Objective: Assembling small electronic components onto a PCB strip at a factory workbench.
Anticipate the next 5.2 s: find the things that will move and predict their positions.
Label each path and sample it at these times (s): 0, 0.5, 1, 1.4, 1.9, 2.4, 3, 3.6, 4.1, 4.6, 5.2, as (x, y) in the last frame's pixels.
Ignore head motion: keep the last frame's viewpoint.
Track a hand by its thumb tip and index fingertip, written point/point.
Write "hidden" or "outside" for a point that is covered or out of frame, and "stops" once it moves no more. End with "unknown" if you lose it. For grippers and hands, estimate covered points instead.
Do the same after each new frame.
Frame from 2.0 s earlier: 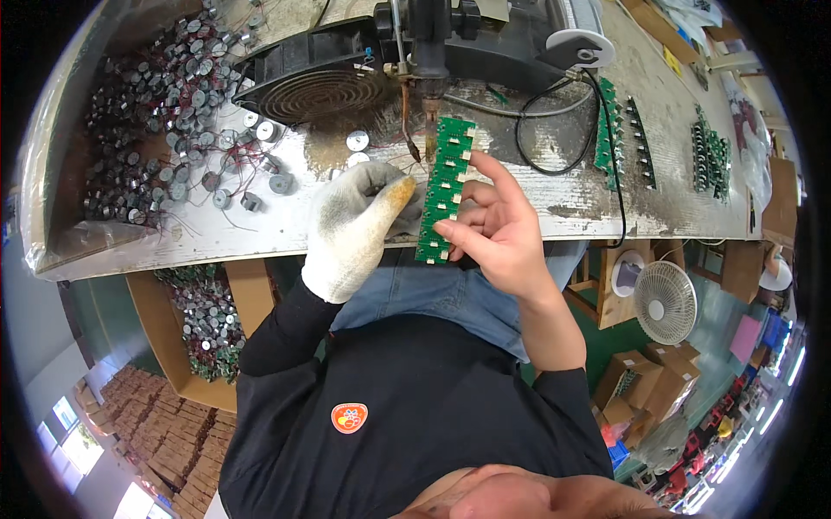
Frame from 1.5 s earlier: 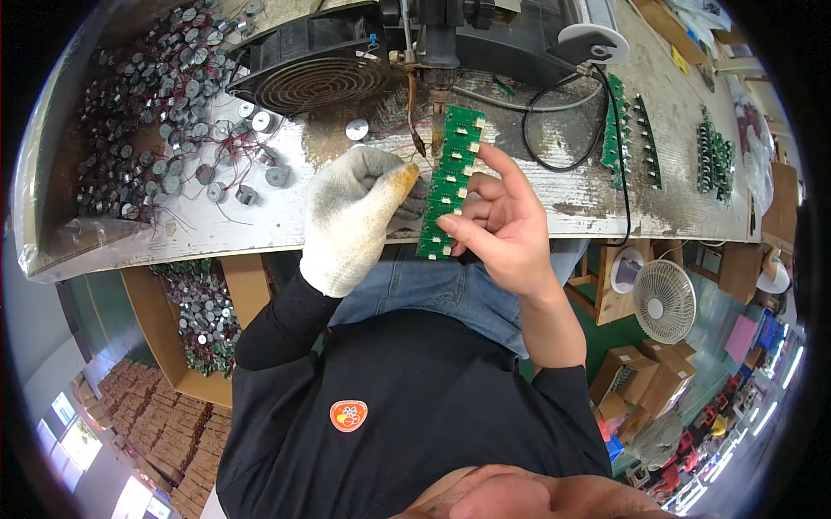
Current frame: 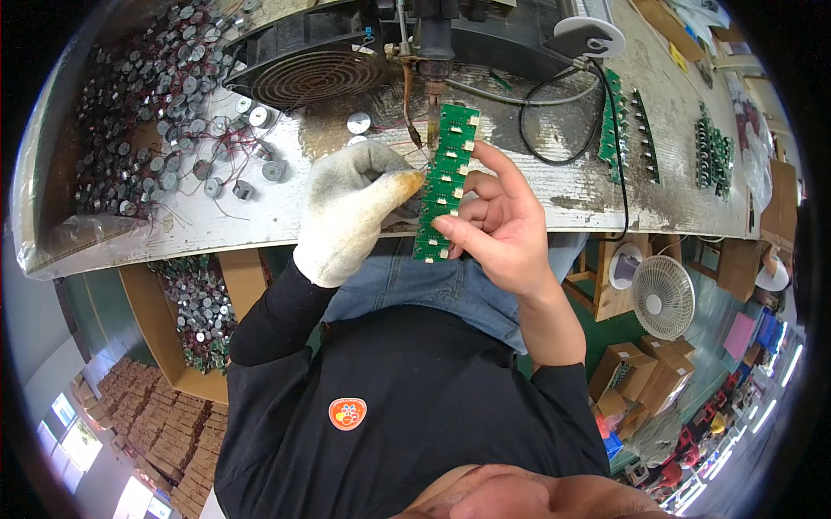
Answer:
green PCB strip: (447, 183) (448, 180) (455, 174) (454, 176) (454, 177) (452, 176) (450, 167) (454, 165) (450, 167) (450, 155) (448, 158)
silver round motor with wires: (358, 145) (358, 145) (358, 145) (358, 145) (358, 145) (358, 145) (358, 145) (358, 145) (358, 145) (358, 145) (374, 137)
silver round motor with wires: (243, 189) (243, 189) (261, 197) (275, 203) (300, 199) (297, 182) hidden hidden hidden hidden hidden
left hand: (412, 176)/(412, 180) (386, 182)/(378, 172) (285, 168)/(263, 151) (290, 188)/(257, 176) (277, 195)/(262, 167) (282, 180)/(292, 165) (371, 194)/(372, 174) (371, 198)/(376, 176) (417, 192)/(415, 193) (411, 181)/(406, 186) (407, 182)/(403, 185)
right hand: (445, 224)/(467, 143) (446, 220)/(468, 141) (454, 210)/(476, 138) (454, 214)/(476, 140) (454, 214)/(475, 141) (453, 211)/(475, 139) (445, 225)/(474, 133) stops

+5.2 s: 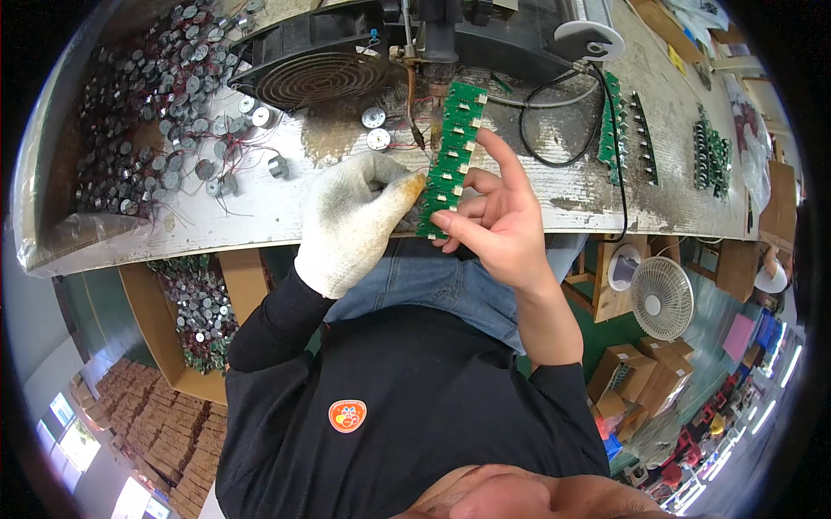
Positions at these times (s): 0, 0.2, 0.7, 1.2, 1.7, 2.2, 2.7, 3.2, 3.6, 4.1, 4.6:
green PCB strip: (451, 160) (452, 162) (451, 163) (450, 166) (471, 149) (466, 152) (465, 155) (460, 154) (455, 152) (457, 145) (459, 137)
left hand: (409, 183)/(406, 186) (410, 177)/(411, 182) (408, 162)/(407, 169) (407, 166)/(408, 169) (372, 202)/(349, 157) (303, 179)/(289, 178) (345, 172)/(340, 153) (401, 188)/(401, 181) (403, 182)/(400, 173) (410, 179)/(415, 179) (408, 173)/(410, 175)
right hand: (444, 220)/(475, 131) (446, 221)/(476, 132) (444, 224)/(476, 133) (445, 225)/(475, 136) (462, 198)/(494, 125) (457, 204)/(489, 128) (457, 206)/(487, 131) (453, 208)/(482, 129) (447, 207)/(476, 128) (449, 202)/(480, 121) (449, 196)/(482, 113)

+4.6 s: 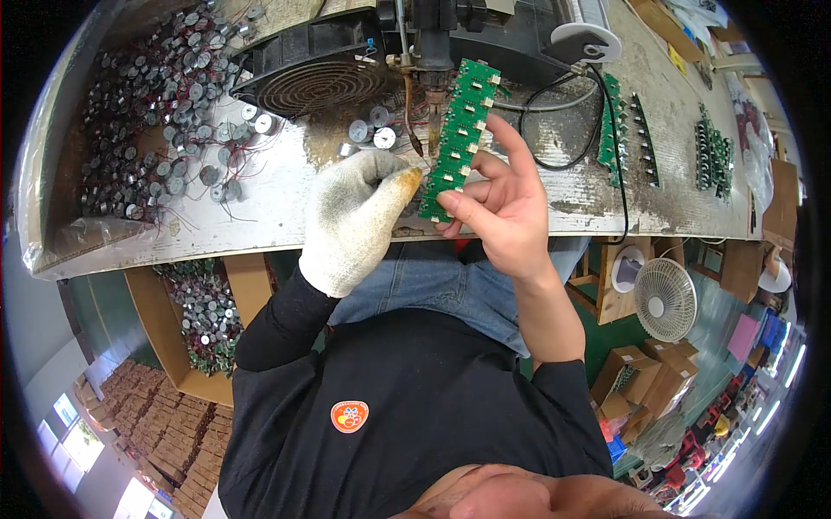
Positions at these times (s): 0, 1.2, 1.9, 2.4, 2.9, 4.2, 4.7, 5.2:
green PCB strip: (458, 141) (458, 149) (457, 153) (472, 144) (462, 146) (462, 146) (457, 137) (463, 126)
left hand: (409, 178)/(411, 179) (408, 172)/(414, 177) (409, 176)/(412, 182) (322, 172)/(294, 147) (266, 149)/(257, 136) (383, 196)/(385, 185) (408, 180)/(411, 180) (401, 169)/(405, 170)

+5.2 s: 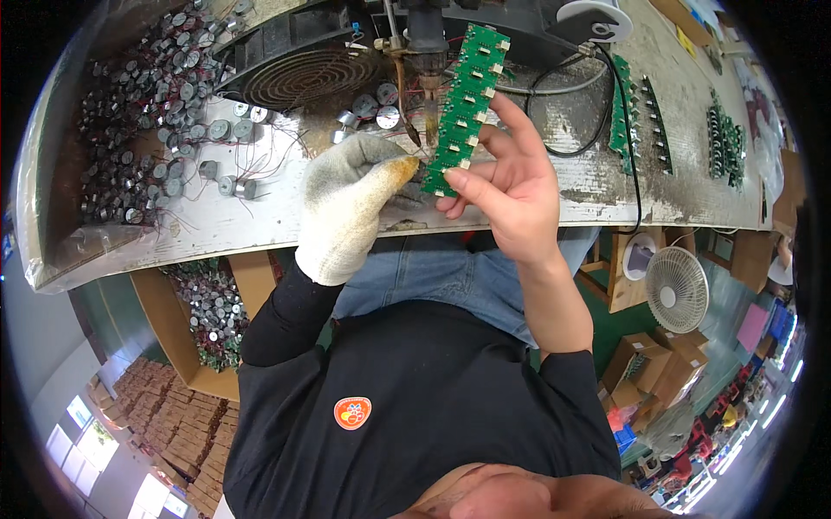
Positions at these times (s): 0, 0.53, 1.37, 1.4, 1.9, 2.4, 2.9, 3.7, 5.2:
green PCB strip: (465, 112) (465, 115) (465, 114) (465, 115) (462, 115) (468, 119) (457, 118) (464, 114) (480, 96)
silver round motor with wires: (245, 188) (245, 188) (245, 188) (245, 188) (245, 188) (244, 190) (276, 187) hidden hidden
left hand: (400, 160)/(404, 160) (399, 165)/(406, 164) (413, 167)/(413, 170) (412, 167)/(413, 170) (410, 186)/(394, 160) (255, 193)/(235, 179) (247, 182)/(249, 170) (400, 189)/(394, 183) (410, 173)/(416, 176)
right hand: (456, 175)/(484, 94) (457, 180)/(485, 96) (458, 183)/(486, 96) (458, 183)/(485, 96) (454, 179)/(482, 100) (462, 179)/(488, 105) (452, 184)/(478, 106) (455, 179)/(483, 102) (467, 161)/(500, 81)

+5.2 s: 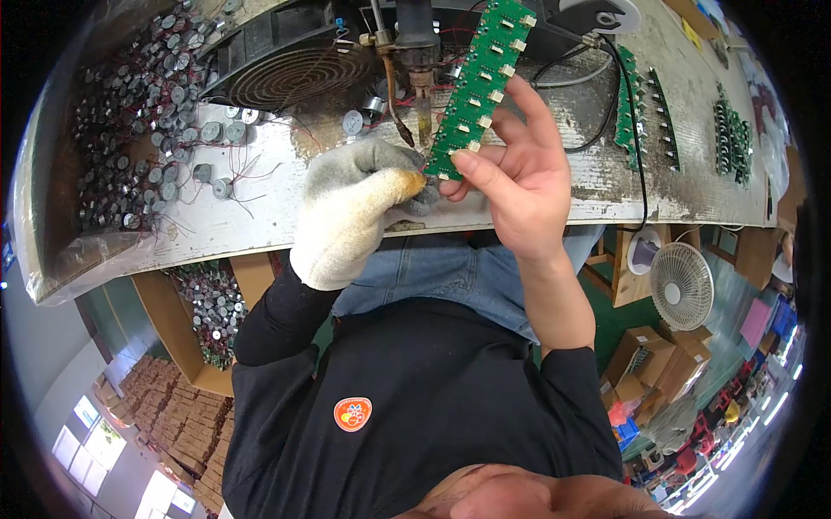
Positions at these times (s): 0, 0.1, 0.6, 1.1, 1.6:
green PCB strip: (478, 91) (478, 92) (474, 94) (474, 94) (487, 125)
left hand: (406, 173)/(413, 175) (407, 172)/(415, 176) (400, 160)/(408, 165) (399, 158)/(408, 163) (411, 212)/(405, 198)
right hand: (465, 159)/(499, 74) (464, 160)/(500, 74) (462, 161)/(494, 76) (460, 162)/(495, 76) (474, 192)/(506, 104)

